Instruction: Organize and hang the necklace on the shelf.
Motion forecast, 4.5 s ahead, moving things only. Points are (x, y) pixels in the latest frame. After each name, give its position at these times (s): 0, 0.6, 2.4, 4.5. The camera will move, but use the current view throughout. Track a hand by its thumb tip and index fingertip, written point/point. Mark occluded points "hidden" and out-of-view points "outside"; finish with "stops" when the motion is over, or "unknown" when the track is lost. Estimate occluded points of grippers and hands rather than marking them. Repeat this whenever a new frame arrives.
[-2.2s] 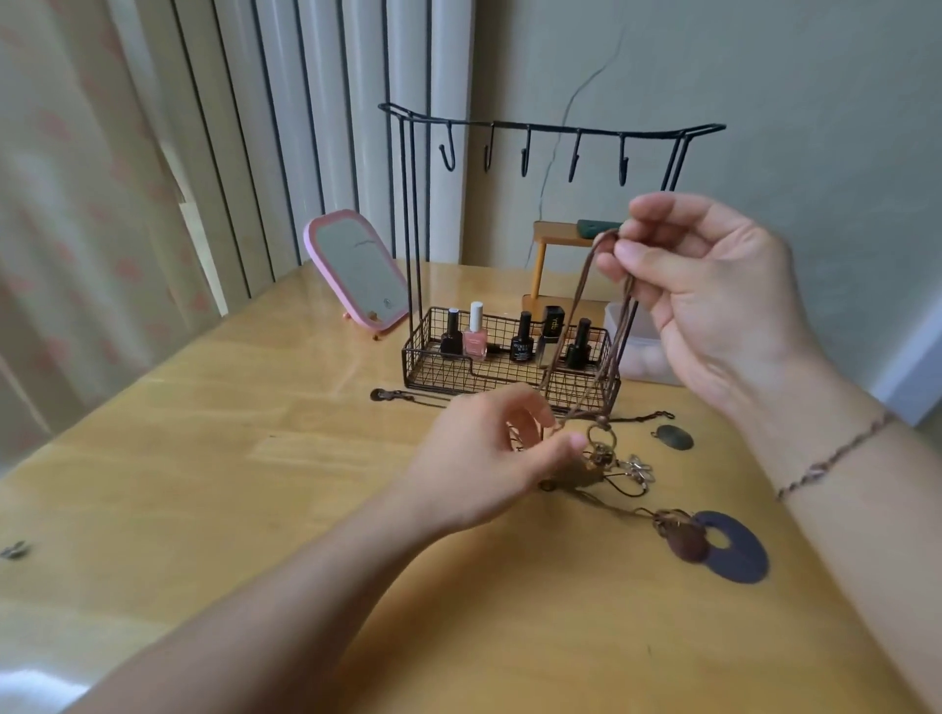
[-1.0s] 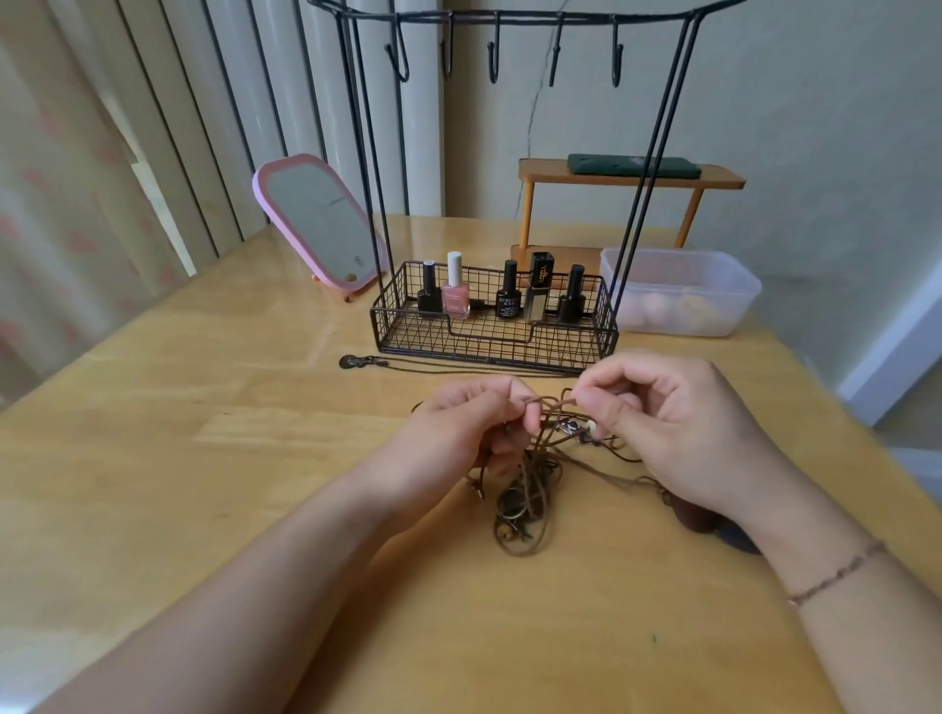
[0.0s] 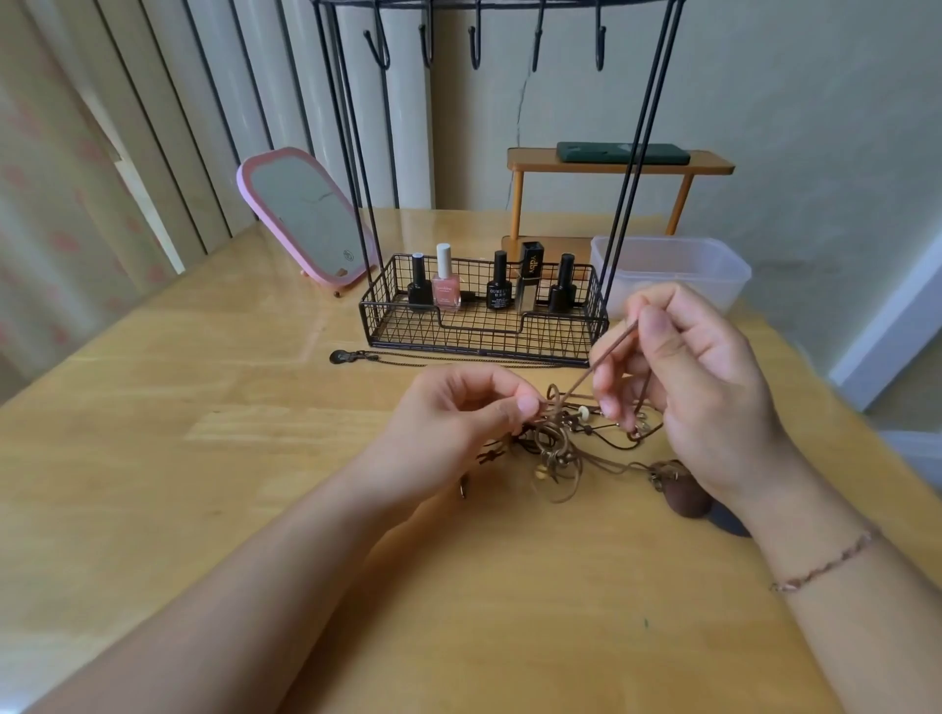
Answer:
brown cord necklace with leaf pendant: (552, 445) (561, 447) (776, 427) (820, 424)
left hand: (540, 406)/(538, 415) (538, 443)/(556, 427) (390, 407)/(430, 402) (414, 373)/(449, 373)
right hand: (644, 300)/(617, 333) (644, 304)/(617, 337) (877, 257)/(840, 281) (854, 228)/(835, 200)

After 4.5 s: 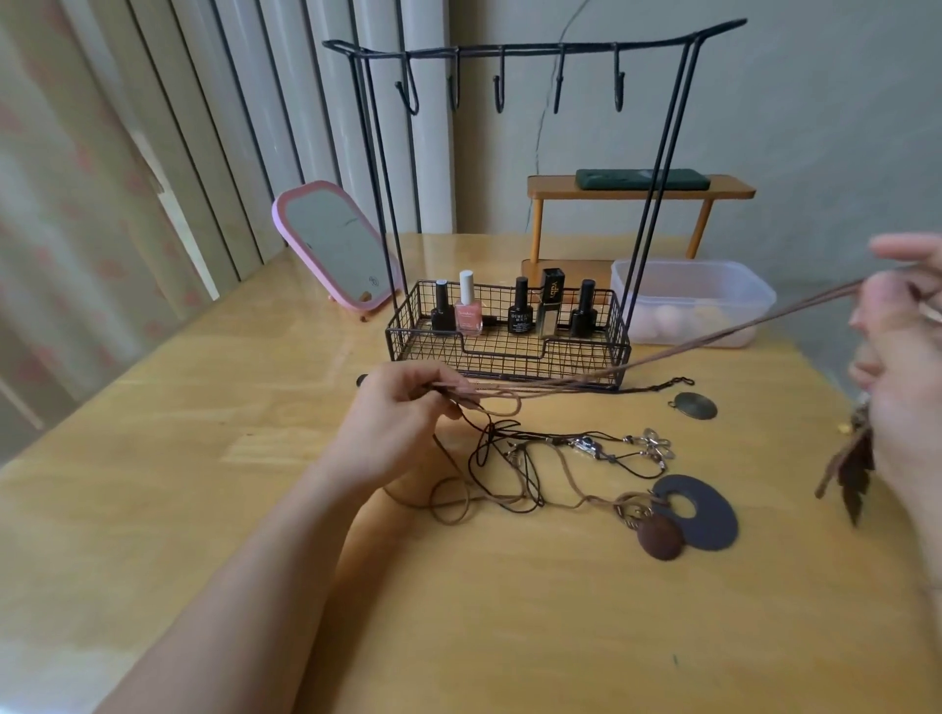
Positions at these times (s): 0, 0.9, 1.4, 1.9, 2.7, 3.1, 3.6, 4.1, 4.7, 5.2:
brown cord necklace with leaf pendant: (851, 459) (771, 473) (800, 463) (796, 461) (798, 481) (555, 534) (755, 486) (752, 482) (757, 471) (727, 491)
necklace with dark ring and brown disc pendants: (684, 517) (684, 517) (684, 517) (673, 514) (674, 515) (671, 513) (414, 376) (406, 443) (659, 535) (660, 492)
left hand: (439, 399)/(473, 399) (360, 314)/(374, 327) (355, 322)/(376, 341) (296, 283)/(316, 337) (360, 297)/(418, 331) (397, 399)/(397, 284) (371, 414)/(435, 283) (281, 291)/(324, 258) (275, 287)/(301, 290) (230, 273)/(293, 282)
right hand: (879, 265)/(858, 235) (703, 360)/(690, 349) unknown

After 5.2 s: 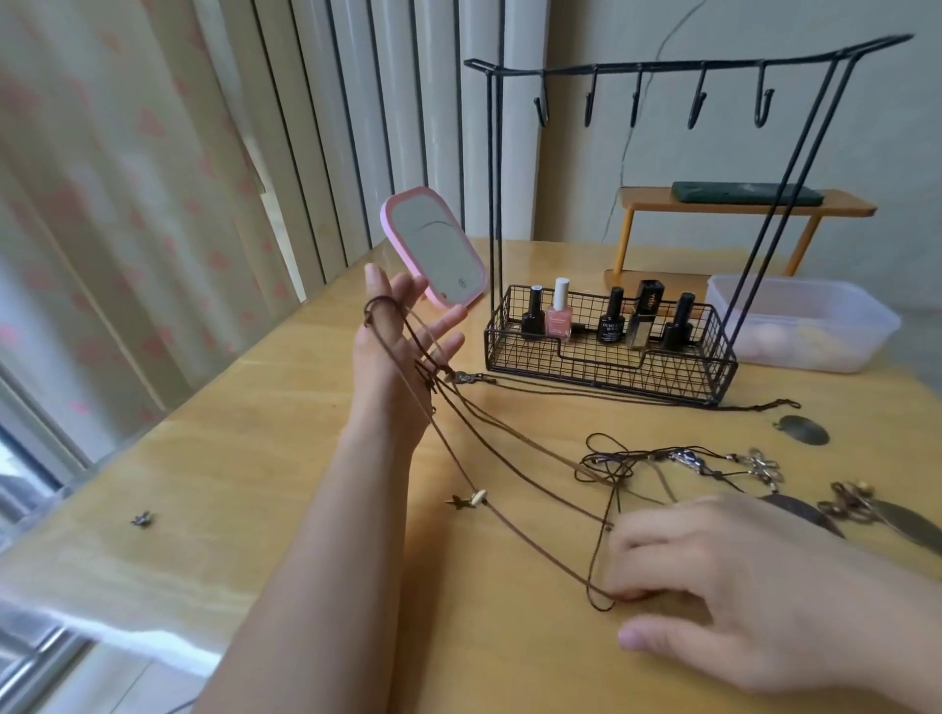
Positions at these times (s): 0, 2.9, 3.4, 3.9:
brown cord necklace with leaf pendant: (888, 515) hidden hidden outside
necklace with dark ring and brown disc pendants: (795, 511) hidden hidden (688, 498)

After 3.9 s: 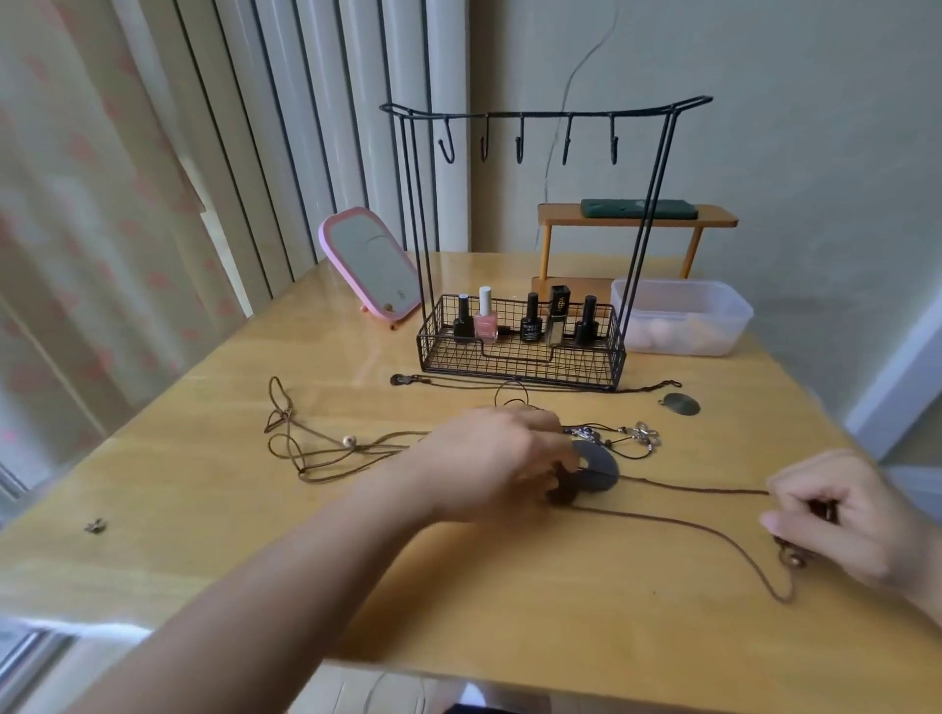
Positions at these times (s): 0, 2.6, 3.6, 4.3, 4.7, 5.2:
brown cord necklace with leaf pendant: (792, 548) hidden (701, 502) (701, 502) (701, 502) (714, 493)
necklace with dark ring and brown disc pendants: (592, 467) hidden (497, 404) (607, 401) (636, 427) (538, 421)

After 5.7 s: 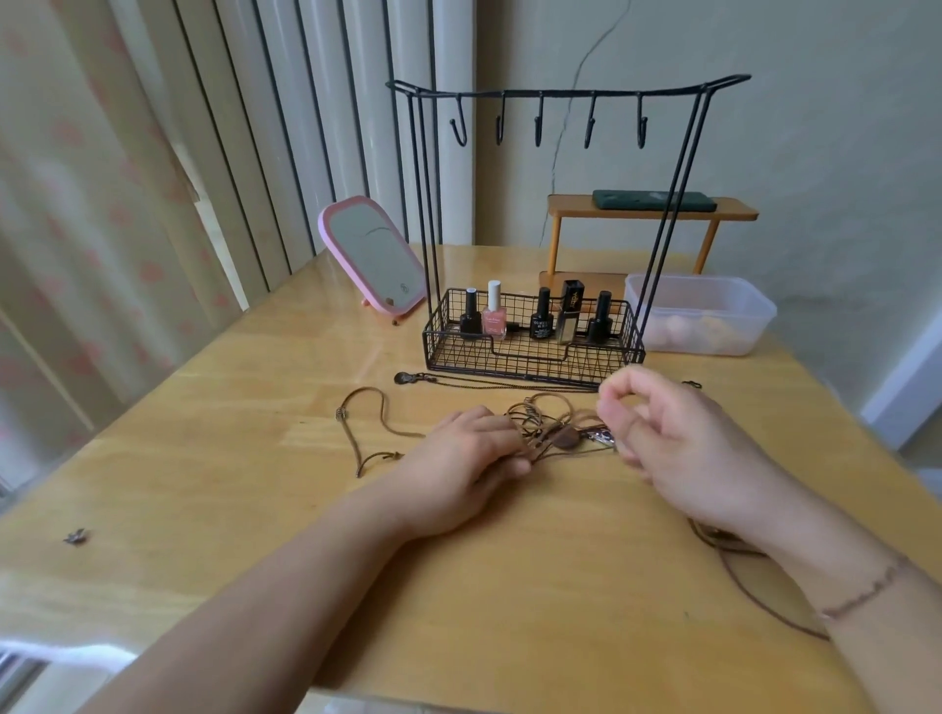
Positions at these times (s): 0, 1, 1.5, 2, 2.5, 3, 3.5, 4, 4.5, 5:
brown cord necklace with leaf pendant: (721, 539) (708, 473) (584, 557) (564, 550) (565, 554) (570, 555) (556, 534) (563, 518) (533, 548) (626, 557)
necklace with dark ring and brown disc pendants: (567, 437) (567, 437) (558, 428) (465, 420) (524, 430) (579, 430) (445, 396) (515, 431) (585, 425) (600, 432)
black cord necklace with silver flower charm: (599, 436) (599, 436) (599, 436) (544, 425) (503, 416) (633, 449) (621, 449) stops
left hand: (533, 460)/(515, 469) (387, 426)/(430, 385) (415, 401)/(437, 362) (424, 396)/(442, 368) (414, 378)/(432, 371) (385, 387)/(416, 381) (377, 360)/(394, 358) (321, 313)/(340, 301) (229, 355)/(239, 328) (318, 356)/(333, 335)
right hand: (592, 396)/(602, 416) (858, 222)/(806, 288) (554, 495)/(563, 515) (461, 383)/(457, 394) (491, 346)/(491, 379) (643, 303)/(625, 313) (450, 441)/(494, 445) (526, 447)/(546, 458) (538, 540)/(568, 483) (626, 552)/(659, 572)

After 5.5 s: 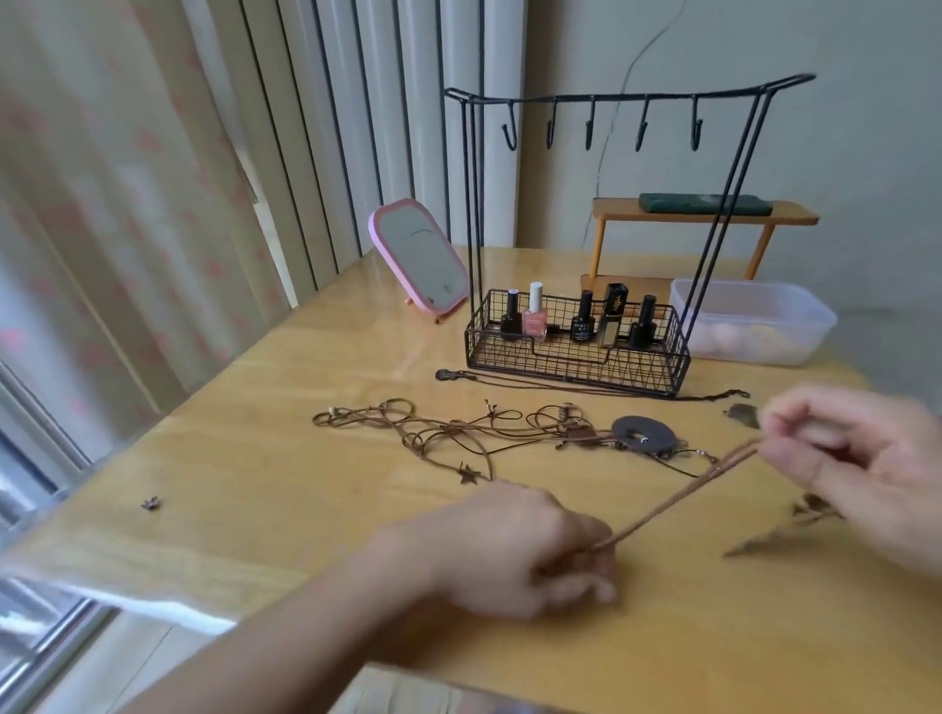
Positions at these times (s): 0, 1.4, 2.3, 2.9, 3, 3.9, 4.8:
brown cord necklace with leaf pendant: (706, 486) (741, 606) stops
necklace with dark ring and brown disc pendants: (642, 434) (769, 422) (707, 503) stops
black cord necklace with silver flower charm: (684, 456) (684, 456) (626, 441) (588, 437) (588, 438) (657, 427) (637, 382)
left hand: (603, 581)/(595, 572) (427, 430)/(442, 435) (448, 398)/(439, 398) (462, 437)/(460, 437) (448, 424)/(449, 429) (387, 407)/(388, 413) (663, 375)/(665, 390)
right hand: (759, 435)/(765, 454) (730, 430)/(724, 412) (633, 435)/(634, 433) (593, 441)/(604, 443) (598, 437)/(611, 448) (779, 332)/(786, 340) (642, 315)/(634, 308)

